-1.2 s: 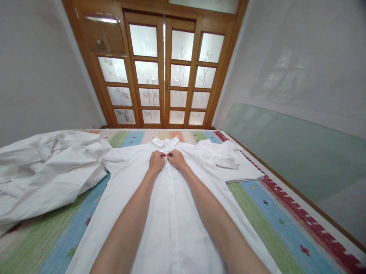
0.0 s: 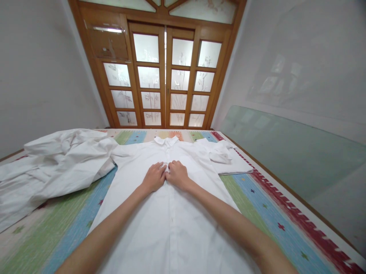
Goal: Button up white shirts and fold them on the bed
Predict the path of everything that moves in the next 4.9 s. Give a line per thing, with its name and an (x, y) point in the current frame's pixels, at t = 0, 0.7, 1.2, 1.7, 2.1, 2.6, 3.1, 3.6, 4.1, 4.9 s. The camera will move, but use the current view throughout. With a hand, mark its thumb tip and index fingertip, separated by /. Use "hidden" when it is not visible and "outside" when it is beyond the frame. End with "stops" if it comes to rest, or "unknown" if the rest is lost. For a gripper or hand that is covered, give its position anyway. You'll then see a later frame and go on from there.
left hand: (165, 173)/(167, 167) (171, 187)/(167, 190) (170, 190)/(168, 195) (168, 168)/(167, 169) (167, 168)/(168, 172) (168, 168)/(167, 171) (168, 168)/(167, 171) (170, 165)/(169, 170) (170, 166)/(168, 172) (169, 169)/(169, 170)
right hand: (168, 172)/(168, 170) (171, 167)/(171, 169) (174, 165)/(173, 167) (172, 164)/(173, 167) (171, 166)/(172, 168) (171, 166)/(172, 168) (171, 165)/(171, 168) (173, 163)/(171, 165) (173, 164)/(170, 167) (170, 167)/(173, 169)

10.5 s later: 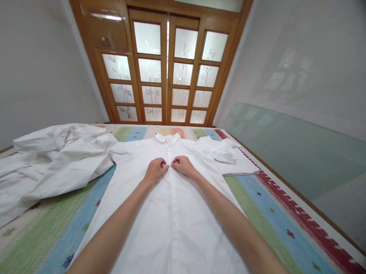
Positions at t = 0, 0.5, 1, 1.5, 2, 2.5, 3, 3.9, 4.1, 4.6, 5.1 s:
white short-sleeved button-up shirt: (174, 197) (174, 196) (174, 193) (174, 190) stops
right hand: (172, 165)/(171, 166) (171, 168)/(171, 168) (167, 154)/(169, 148) (167, 149)/(166, 144) (165, 148)/(165, 147) (160, 150)/(165, 143) (166, 160)/(166, 152) (160, 153)/(164, 145) (160, 151)/(163, 144) (161, 151)/(160, 142) (160, 153)/(160, 147)

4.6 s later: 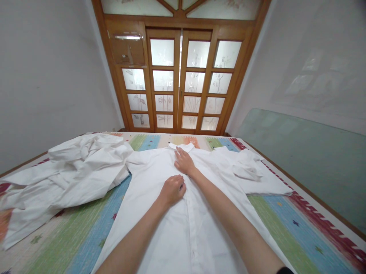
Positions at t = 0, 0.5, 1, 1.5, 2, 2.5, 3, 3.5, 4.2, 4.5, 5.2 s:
white short-sleeved button-up shirt: (189, 204) (189, 205) (189, 211) (190, 218) (192, 222) stops
left hand: (184, 185)/(185, 185) (182, 184)/(186, 184) (181, 184)/(186, 180) (186, 210)/(185, 192) (188, 211)/(190, 208) (186, 206)/(187, 213) (188, 205)/(185, 213) (188, 205)/(190, 209) (193, 207)/(191, 213) stops
right hand: (175, 162)/(174, 152) (174, 164)/(174, 157) (185, 185)/(182, 174) (190, 209)/(192, 208) (191, 202)/(193, 210) (193, 204)/(195, 209) (191, 205)/(193, 209) (192, 203)/(194, 210) (196, 200)/(190, 208) (192, 204)/(194, 210) (191, 207)/(193, 211)

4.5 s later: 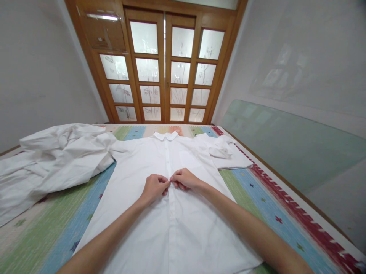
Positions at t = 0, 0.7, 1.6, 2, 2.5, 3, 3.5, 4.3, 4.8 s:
left hand: (170, 183)/(170, 188) (171, 181)/(171, 187) (166, 182)/(162, 178) (166, 182)/(158, 179) (167, 180)/(156, 177) (166, 182)/(158, 179) (165, 189)/(170, 188) (171, 224)/(173, 229) (171, 216)/(172, 219)
right hand: (172, 180)/(174, 184) (171, 182)/(173, 185) (172, 183)/(172, 186) (172, 182)/(171, 184) (171, 182)/(172, 183) (172, 181)/(171, 182) (172, 188)/(174, 192) (173, 220)/(179, 222) (182, 217)/(178, 218)

